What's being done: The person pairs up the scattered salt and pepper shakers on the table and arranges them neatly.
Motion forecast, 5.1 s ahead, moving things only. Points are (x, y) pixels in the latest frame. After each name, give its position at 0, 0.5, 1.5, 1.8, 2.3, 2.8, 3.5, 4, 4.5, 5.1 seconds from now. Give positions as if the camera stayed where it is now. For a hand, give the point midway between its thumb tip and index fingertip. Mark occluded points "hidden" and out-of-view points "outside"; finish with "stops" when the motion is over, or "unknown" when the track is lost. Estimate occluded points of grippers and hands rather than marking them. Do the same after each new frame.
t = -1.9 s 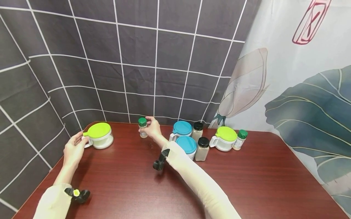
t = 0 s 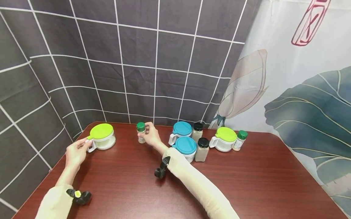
white seasoning pot with lime-green lid: (103, 136) (103, 137) (105, 138) (105, 138) (107, 140) (109, 140) (115, 140) (120, 140) (124, 143) (127, 144)
small shaker with dark green cap: (141, 133) (141, 135) (141, 136) (143, 136) (143, 136) (142, 137) (144, 138) (147, 140) (151, 142) (152, 143)
left hand: (89, 141) (89, 141) (92, 143) (93, 143) (94, 145) (95, 145) (101, 145) (106, 144) (109, 146) (112, 148)
right hand: (142, 131) (142, 133) (142, 133) (143, 134) (144, 134) (142, 135) (145, 136) (147, 137) (151, 140) (153, 142)

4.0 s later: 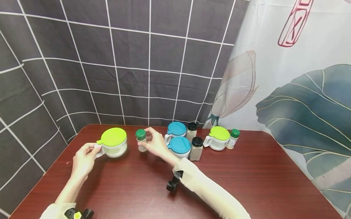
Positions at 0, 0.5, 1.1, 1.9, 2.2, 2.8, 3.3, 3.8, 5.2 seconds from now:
white seasoning pot with lime-green lid: (114, 142) (118, 144) (121, 145) (127, 146) (129, 147) (136, 151) (142, 153) (148, 155) (165, 161)
small shaker with dark green cap: (141, 141) (145, 142) (147, 144) (152, 145) (154, 147) (160, 150) (165, 152) (171, 153) (188, 161)
left hand: (100, 146) (104, 148) (106, 149) (113, 151) (115, 151) (121, 153) (127, 155) (134, 155) (152, 161)
right hand: (142, 138) (145, 140) (147, 142) (152, 144) (154, 146) (159, 148) (164, 150) (171, 153) (189, 160)

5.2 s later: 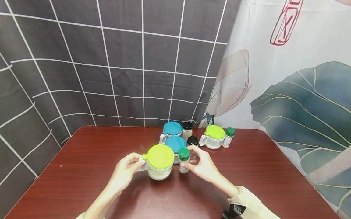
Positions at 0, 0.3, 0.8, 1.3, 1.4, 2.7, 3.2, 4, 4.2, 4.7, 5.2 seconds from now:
white seasoning pot with lime-green lid: (160, 161) (163, 161) (169, 162) (176, 163) (177, 163) (192, 164) (197, 163) (204, 164) (205, 164) (208, 164) (211, 162)
small shaker with dark green cap: (184, 160) (186, 161) (193, 159) (198, 158) (199, 158) (211, 159) (216, 158) (221, 158) (222, 158) (223, 157) (226, 157)
left hand: (147, 162) (150, 161) (156, 162) (163, 163) (164, 163) (180, 165) (186, 165) (193, 166) (194, 166) (198, 166) (201, 165)
right hand: (184, 159) (186, 160) (193, 158) (200, 156) (200, 156) (213, 158) (218, 157) (223, 157) (224, 156) stops

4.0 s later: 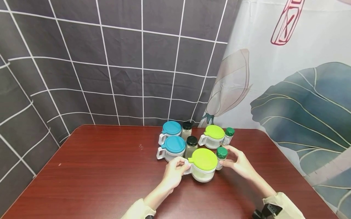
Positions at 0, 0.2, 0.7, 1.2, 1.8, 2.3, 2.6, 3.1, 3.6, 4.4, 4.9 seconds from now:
white seasoning pot with lime-green lid: (203, 164) (204, 164) (207, 164) (210, 162) (213, 160) (216, 158) (216, 157) (216, 155) (217, 155) (219, 154) (219, 153)
small shaker with dark green cap: (220, 158) (221, 158) (222, 158) (225, 157) (229, 155) (231, 154) (232, 153) (232, 151) (233, 151) stops
left hand: (193, 166) (193, 166) (197, 166) (200, 165) (204, 162) (207, 159) (207, 158) (207, 157) (209, 157) (211, 156) (211, 155)
right hand: (222, 157) (223, 157) (224, 156) (226, 156) (230, 155) (232, 153) (233, 152) (234, 149) (235, 149) stops

